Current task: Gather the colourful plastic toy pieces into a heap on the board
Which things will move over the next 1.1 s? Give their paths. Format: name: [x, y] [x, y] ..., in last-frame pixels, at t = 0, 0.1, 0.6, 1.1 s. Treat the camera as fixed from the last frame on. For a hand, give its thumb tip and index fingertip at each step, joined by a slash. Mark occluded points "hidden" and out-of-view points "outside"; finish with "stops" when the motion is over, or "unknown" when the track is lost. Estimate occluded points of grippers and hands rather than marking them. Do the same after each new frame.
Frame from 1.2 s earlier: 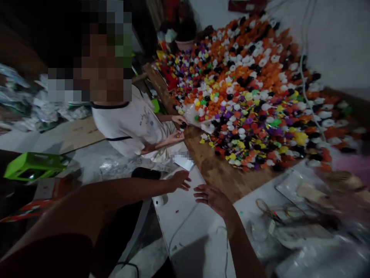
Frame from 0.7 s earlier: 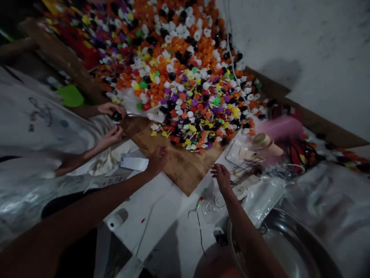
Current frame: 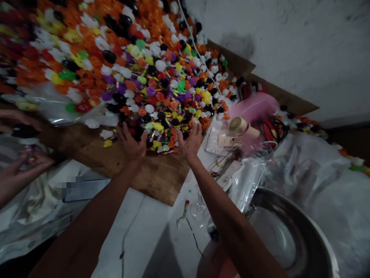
bunch of colourful plastic toy pieces: [159, 97] [164, 100] [165, 102] [150, 108]
small cream fan with pink blades: [239, 127] [239, 127] [243, 125] [255, 115]
left hand: [145, 133]/[123, 125] [144, 134]/[123, 126] [150, 144]/[128, 135] [149, 141]/[129, 134]
right hand: [179, 133]/[190, 124] [181, 136]/[188, 127] [211, 151]/[212, 145] [215, 135]/[218, 130]

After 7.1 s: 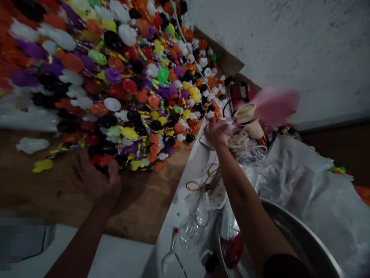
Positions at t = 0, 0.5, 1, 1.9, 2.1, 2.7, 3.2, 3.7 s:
bunch of colourful plastic toy pieces: [124, 97] [123, 90] [123, 99] [121, 105] [126, 99] [135, 91] [133, 107] [127, 103]
left hand: [117, 162]/[81, 150] [116, 159]/[85, 149] [102, 160]/[72, 155] [101, 159]/[67, 153] [90, 163]/[68, 152] [117, 133]/[105, 123] [136, 150]/[124, 139] [139, 160]/[129, 147]

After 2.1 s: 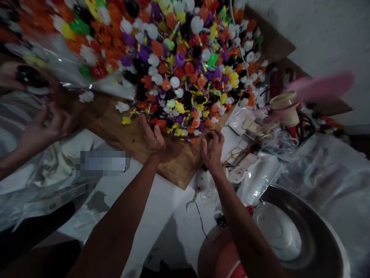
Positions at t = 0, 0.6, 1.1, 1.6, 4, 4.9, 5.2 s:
bunch of colourful plastic toy pieces: [182, 85] [189, 79] [186, 91] [184, 88] [189, 117] [198, 135] [199, 129]
left hand: [156, 128]/[141, 119] [171, 111]/[162, 102] [182, 126]/[173, 117] [184, 133]/[177, 122] [166, 121]/[152, 108] [188, 155]/[185, 141] [187, 156]/[187, 143]
right hand: [205, 139]/[209, 130] [184, 100]/[193, 89] [185, 118]/[189, 107] [189, 126]/[193, 118] [176, 107]/[181, 99] [202, 157]/[201, 145] [212, 160]/[208, 153]

